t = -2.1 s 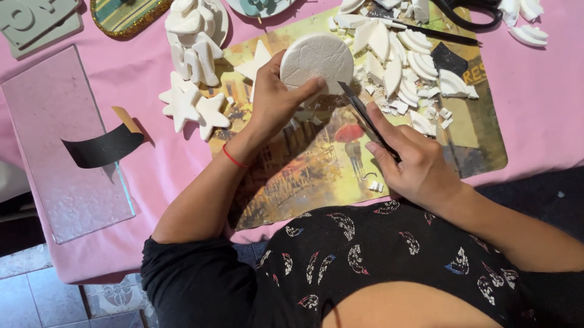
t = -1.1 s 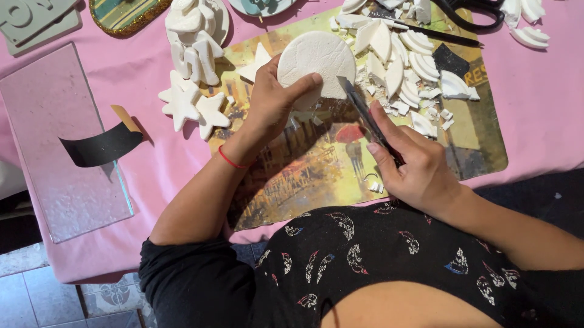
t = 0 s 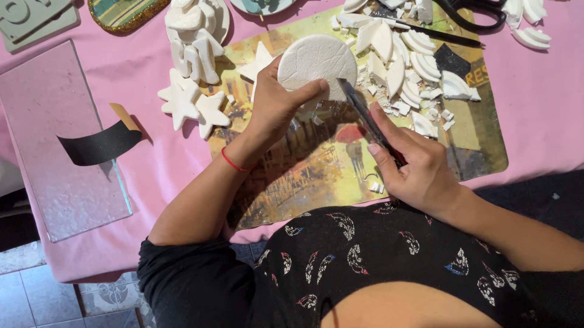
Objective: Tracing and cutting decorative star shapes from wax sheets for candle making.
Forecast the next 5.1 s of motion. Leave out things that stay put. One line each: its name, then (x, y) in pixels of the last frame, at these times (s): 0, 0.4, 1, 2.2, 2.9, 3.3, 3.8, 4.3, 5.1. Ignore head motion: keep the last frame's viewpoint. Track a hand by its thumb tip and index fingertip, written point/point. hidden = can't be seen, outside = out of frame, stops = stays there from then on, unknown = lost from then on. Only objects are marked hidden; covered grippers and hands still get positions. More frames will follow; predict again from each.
white wax disc with traced star: (318, 68) (316, 70) (316, 67) (312, 65) (310, 62) (310, 66) (306, 62) (334, 72) (330, 58)
red utility knife: (370, 122) (366, 124) (360, 120) (354, 114) (354, 112) (352, 114) (428, 73) (406, 69) (378, 105)
left hand: (322, 87)/(313, 58) (321, 90)/(311, 58) (319, 86)/(311, 63) (317, 83)/(305, 56) (315, 81)/(301, 56) (315, 82)/(300, 56) (312, 87)/(298, 51) (343, 109)/(326, 77) (321, 83)/(318, 52)
right hand: (375, 147)/(375, 102) (375, 147)/(371, 105) (373, 144)/(363, 102) (364, 138)/(356, 91) (364, 138)/(354, 93) (365, 141)/(354, 96) (399, 100)/(399, 83) (367, 97)/(381, 87) (388, 126)/(376, 106)

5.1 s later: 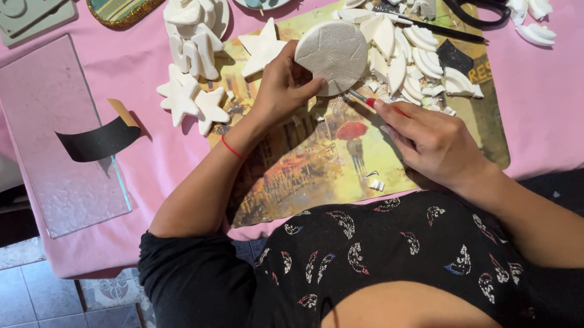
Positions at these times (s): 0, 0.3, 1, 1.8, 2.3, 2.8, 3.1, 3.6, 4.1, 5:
white wax disc with traced star: (331, 57) (332, 58) (332, 60) (331, 61) (332, 61) (307, 33) (342, 77) (337, 75) (335, 63) (323, 61)
red utility knife: (380, 108) (380, 107) (377, 105) (381, 106) (384, 106) (444, 94) (425, 61) (425, 60) (444, 41) (373, 117)
white wax offcut wedge: hidden hidden hidden hidden hidden hidden hidden (363, 113) (397, 60) hidden
left hand: (322, 83)/(319, 51) (322, 85)/(318, 51) (323, 86)/(319, 52) (321, 87)/(318, 55) (321, 88)/(320, 55) (305, 80)/(291, 27) (345, 120)/(333, 77) (330, 97)/(334, 86) (327, 92)/(321, 55) (329, 85)/(320, 56)
right hand: (389, 129)/(378, 109) (390, 127)/(376, 106) (392, 121)/(373, 99) (409, 126)/(379, 103) (416, 121)/(382, 101) (430, 113)/(431, 84) (383, 115)/(396, 88) (371, 118)/(391, 100) (407, 81)/(430, 66) (392, 142)/(387, 109)

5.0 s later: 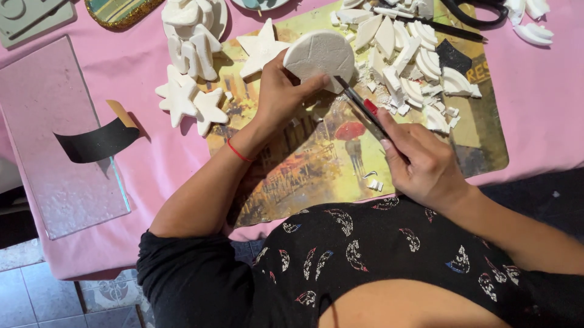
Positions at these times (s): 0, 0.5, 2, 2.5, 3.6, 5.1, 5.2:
white wax disc with traced star: (319, 60) (318, 62) (319, 65) (318, 65) (317, 64) (313, 59) (306, 57)
left hand: (326, 83)/(316, 55) (325, 80)/(310, 53) (326, 85)/(312, 58) (325, 84)/(311, 58) (323, 83)/(308, 55) (319, 77)/(303, 54) (309, 69)/(287, 43)
right hand: (389, 140)/(383, 108) (389, 140)/(385, 105) (388, 146)/(379, 109) (387, 147)/(379, 108) (381, 145)/(369, 105) stops

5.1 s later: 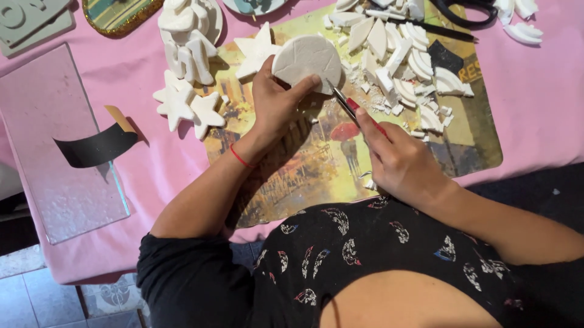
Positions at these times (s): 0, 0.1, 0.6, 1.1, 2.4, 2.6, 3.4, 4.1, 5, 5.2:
white wax disc with traced star: (308, 64) (301, 62) (307, 71) (323, 69) (334, 71) (334, 72) (334, 71) (328, 65) (333, 89) (330, 84)
red utility knife: (357, 112) (358, 117) (397, 72) (375, 112) (370, 119) (369, 119) (369, 119) (377, 121) (405, 61) (409, 64)
left hand: (314, 81)/(299, 59) (304, 73)/(282, 48) (308, 97)/(309, 66) (313, 87)/(311, 68) (321, 100)/(313, 59) (322, 99)/(313, 60) (322, 100)/(310, 65) (317, 96)/(301, 67) (329, 103)/(331, 78) (324, 93)/(329, 85)
right hand: (374, 143)/(361, 108) (377, 145)/(364, 111) (395, 99)/(388, 78) (395, 134)/(390, 109) (393, 151)/(376, 119) (396, 149)/(375, 118) (392, 146)/(372, 116) (412, 150)/(383, 124) (354, 113)/(378, 101) (355, 115)/(377, 107)

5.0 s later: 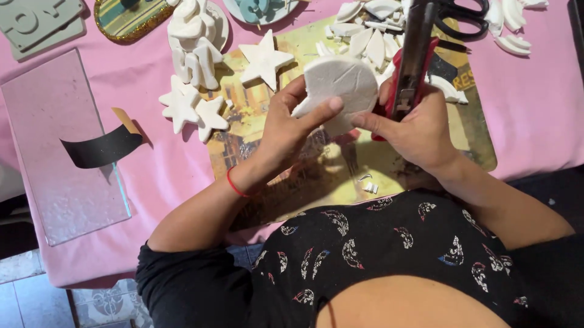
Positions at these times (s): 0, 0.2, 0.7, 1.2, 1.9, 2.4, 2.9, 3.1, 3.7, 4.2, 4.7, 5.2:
white wax disc with traced star: (338, 94) (335, 89) (307, 65) (324, 79) (323, 75) (322, 74) (323, 73) (323, 74) (319, 74) (319, 71) (319, 74) (284, 48)
red utility knife: (408, 68) (413, 71) (423, 62) (399, 99) (367, 123) (364, 121) (364, 121) (365, 122) (359, 120) (357, 117) (360, 124) (384, 112)
white wax offcut wedge: hidden (350, 123) (377, 98) hidden hidden hidden hidden hidden hidden hidden hidden hidden
left hand: (334, 108)/(336, 83) (329, 98)/(334, 90) (313, 75)/(306, 67) (320, 92)/(312, 73) (325, 93)/(309, 72) (324, 92)/(307, 71) (324, 92)/(308, 72) (324, 92)/(308, 72) (322, 90)/(306, 71) (322, 90)/(306, 72) (321, 88)/(304, 72) (290, 72)/(275, 53)
right hand: (358, 118)/(382, 107) (359, 119)/(381, 112) (385, 97)/(401, 88) (400, 126)/(406, 86) (384, 151)/(375, 117) (381, 151)/(372, 115) (380, 152)/(372, 115) (380, 153)/(373, 116) (377, 149)/(366, 111) (376, 147)/(365, 110) (378, 150)/(366, 113) (395, 148)/(400, 118)

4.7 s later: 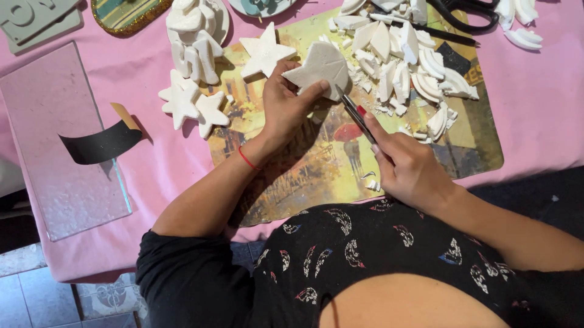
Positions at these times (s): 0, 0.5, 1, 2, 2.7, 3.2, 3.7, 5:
white wax disc with traced star: (320, 70) (284, 43) (330, 83) (340, 75) (337, 69) (334, 70) (334, 72) (341, 86)
red utility knife: (361, 121) (386, 109) (379, 124) (376, 121) (370, 116) (370, 117) (372, 119) (408, 69)
left hand: (322, 85)/(305, 68) (290, 68)/(274, 48) (319, 97)/(315, 66) (328, 99)/(316, 61) (328, 96)/(317, 71) (325, 95)/(317, 67) (325, 95)/(315, 66) (346, 102)/(334, 96)
right hand: (380, 147)/(368, 109) (398, 146)/(402, 115) (406, 149)/(387, 125) (401, 149)/(383, 121) (393, 147)/(374, 116) (391, 143)/(372, 114) (399, 147)/(375, 117) (349, 120)/(375, 107)

